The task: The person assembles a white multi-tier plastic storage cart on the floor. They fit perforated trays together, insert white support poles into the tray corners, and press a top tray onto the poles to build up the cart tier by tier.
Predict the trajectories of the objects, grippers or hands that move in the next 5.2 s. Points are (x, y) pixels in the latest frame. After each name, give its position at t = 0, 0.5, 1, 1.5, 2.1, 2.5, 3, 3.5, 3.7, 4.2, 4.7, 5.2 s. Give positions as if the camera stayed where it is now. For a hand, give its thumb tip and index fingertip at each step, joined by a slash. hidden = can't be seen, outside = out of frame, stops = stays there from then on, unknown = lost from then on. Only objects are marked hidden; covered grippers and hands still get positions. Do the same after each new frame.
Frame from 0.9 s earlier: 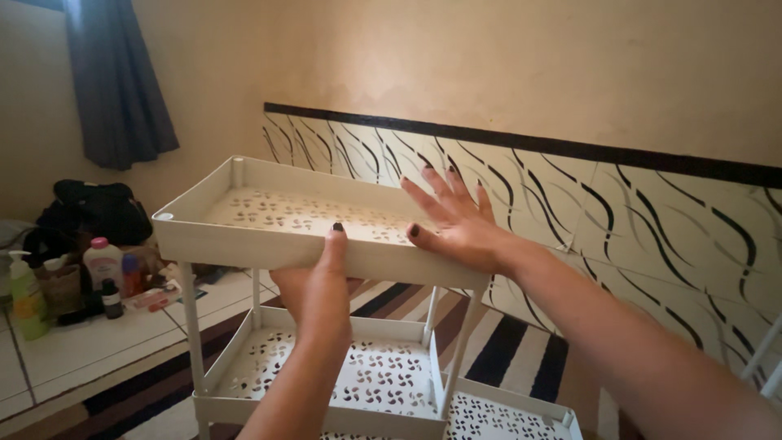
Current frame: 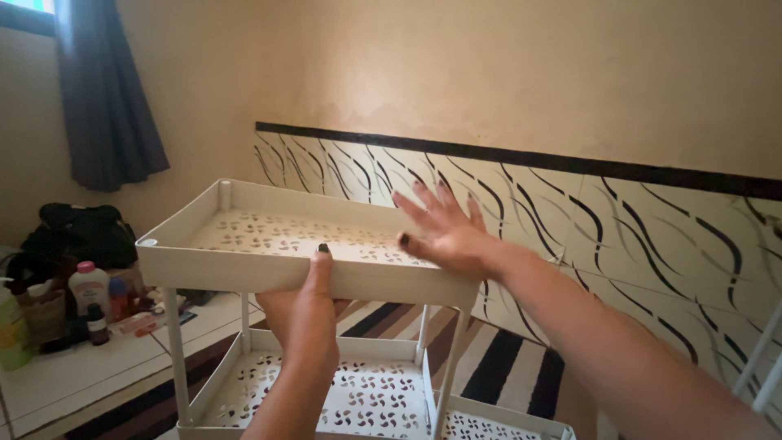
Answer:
right hand: (402, 236)/(401, 189) (399, 253)/(395, 205) (392, 246)/(392, 199) (406, 205)/(402, 159) (394, 229)/(394, 183) (397, 245)/(397, 204) (393, 243)/(395, 193) (398, 232)/(398, 193) (398, 251)/(396, 210) (408, 221)/(406, 180) (403, 243)/(404, 202) (402, 256)/(401, 214)

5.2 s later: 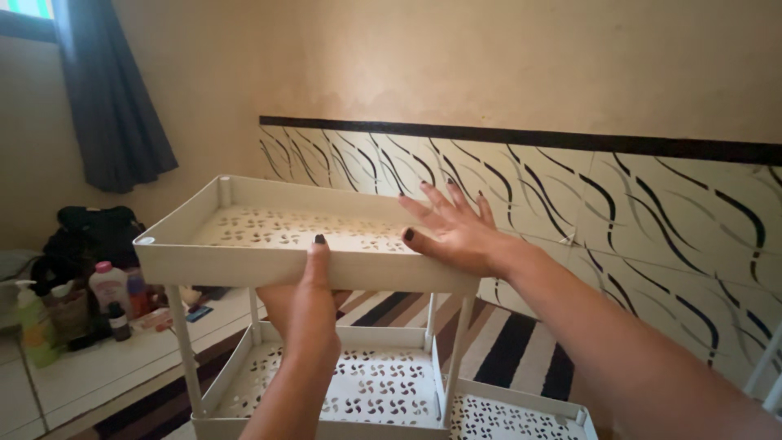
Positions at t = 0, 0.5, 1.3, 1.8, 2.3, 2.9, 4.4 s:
white multi-tier plastic storage cart: (301, 264) (309, 262) (330, 262) (338, 254) (337, 274) (332, 267) (338, 282)
left hand: (321, 247)/(271, 249) (325, 234)/(284, 247) (166, 259)/(204, 276) (185, 268)/(215, 279) (222, 301)/(188, 281) (250, 287)/(208, 233) (358, 309)/(285, 248)
right hand: (406, 242)/(405, 199) (471, 231)/(468, 236) (470, 242)/(460, 262) (473, 216)/(469, 235) (460, 228)/(453, 245) (459, 233)/(454, 249) (459, 239)/(457, 241)

